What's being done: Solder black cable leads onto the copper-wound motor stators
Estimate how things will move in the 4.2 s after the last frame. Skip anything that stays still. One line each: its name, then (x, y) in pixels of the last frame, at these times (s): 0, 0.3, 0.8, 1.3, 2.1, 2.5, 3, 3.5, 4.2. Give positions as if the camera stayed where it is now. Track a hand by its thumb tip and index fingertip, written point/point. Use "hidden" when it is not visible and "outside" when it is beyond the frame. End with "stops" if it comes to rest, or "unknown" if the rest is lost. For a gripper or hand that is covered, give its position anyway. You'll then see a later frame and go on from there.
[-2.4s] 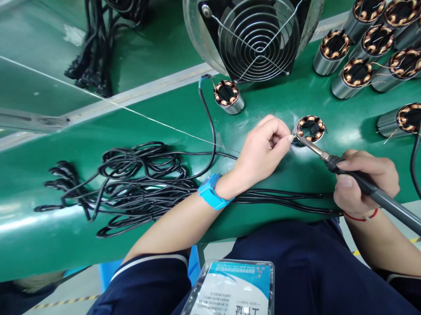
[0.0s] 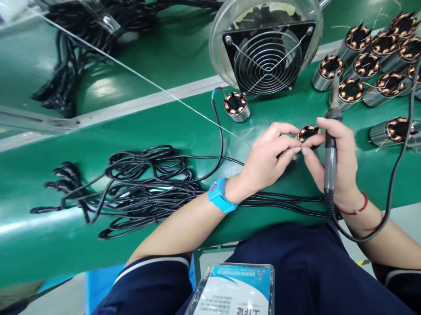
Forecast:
soldering iron: (331, 144) (329, 149) (329, 141) (359, 166) (349, 182) (348, 182) (343, 175) (333, 151) (313, 145)
copper-wound motor stator: (308, 136) (307, 136) (305, 138) (304, 139) (304, 139) (304, 139) (304, 139) (302, 139) (299, 149)
thin solder wire: (158, 88) (148, 92) (151, 89) (145, 99) (160, 110) (160, 110) (158, 109) (142, 99) (115, 99)
left hand: (297, 149)/(300, 152) (288, 150)/(293, 154) (283, 146)/(287, 149) (285, 147)/(287, 151) (286, 147)/(283, 151) (286, 147)/(283, 150) (287, 146)/(283, 150) (288, 146)/(285, 150) (286, 139)/(277, 148)
right hand: (304, 150)/(313, 123) (304, 149)/(310, 123) (304, 148)/(306, 122) (332, 151)/(338, 120) (330, 181)/(329, 166) (330, 180)/(329, 166) (315, 172)/(330, 149) (308, 149)/(308, 119) (295, 154)/(291, 124)

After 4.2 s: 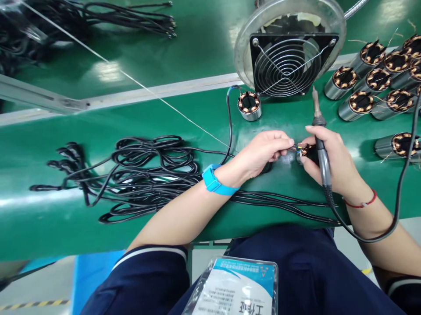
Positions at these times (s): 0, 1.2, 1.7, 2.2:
soldering iron: (322, 151) (328, 149) (342, 146) (340, 153)
copper-wound motor stator: (307, 153) (308, 155) (288, 142) (250, 116)
black power cable: (161, 175) (155, 179) (137, 182) (134, 175)
thin solder wire: (145, 88) (118, 72) (88, 50) (88, 50)
left hand: (296, 142)/(286, 150) (294, 146)/(297, 156) (266, 122)/(266, 133) (247, 117)/(248, 108)
right hand: (302, 158)/(304, 128) (306, 152)/(310, 132) (325, 142)/(330, 117) (326, 141)/(328, 120)

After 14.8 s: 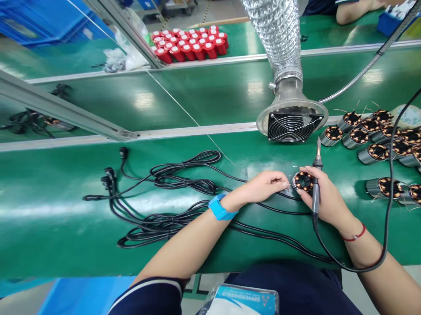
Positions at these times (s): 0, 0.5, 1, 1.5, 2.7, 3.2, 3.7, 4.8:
soldering iron: (316, 182) (330, 177) (344, 183) (345, 182) (336, 186) (352, 202) (343, 205) (346, 204)
black power cable: (184, 163) (185, 164) (191, 163) stops
thin solder wire: (189, 116) (189, 116) (197, 118) (184, 130) (199, 126) (199, 124) (200, 124) (198, 127)
left hand: (290, 186)/(288, 191) (293, 202)/(294, 200) (292, 192)/(293, 194) (292, 181)/(290, 179) (302, 182)/(300, 187) (288, 173)/(289, 177) stops
right hand: (298, 190)/(303, 169) (317, 186)/(318, 160) (322, 185)/(331, 165) (319, 184)/(331, 166) (311, 188)/(325, 167) (329, 194)/(329, 180) (328, 204)/(319, 199) (328, 200)/(323, 191)

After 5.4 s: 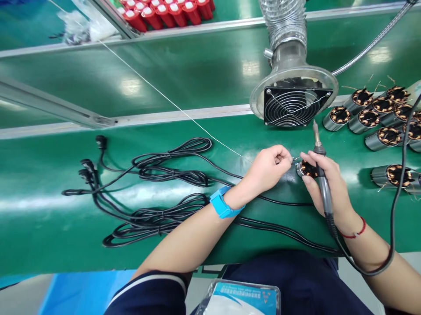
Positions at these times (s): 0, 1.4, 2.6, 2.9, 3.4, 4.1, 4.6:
soldering iron: (324, 179) (319, 169) (344, 216) (345, 214) (338, 190) (326, 184) (325, 185)
thin solder wire: (172, 103) (176, 99) (187, 107) (187, 107) (184, 103) (192, 96) (194, 94)
left hand: (288, 161)/(289, 164) (285, 167)/(287, 172) (284, 167)/(288, 173) (285, 167)/(288, 173) (287, 166)/(290, 172) (296, 170)/(301, 175) (287, 171)/(294, 176)
right hand: (303, 179)/(308, 154) (301, 165)/(303, 144) (320, 205)/(324, 198) (323, 204)/(328, 195) (317, 179)/(319, 153) (304, 175)/(311, 151) (306, 178)/(308, 154)

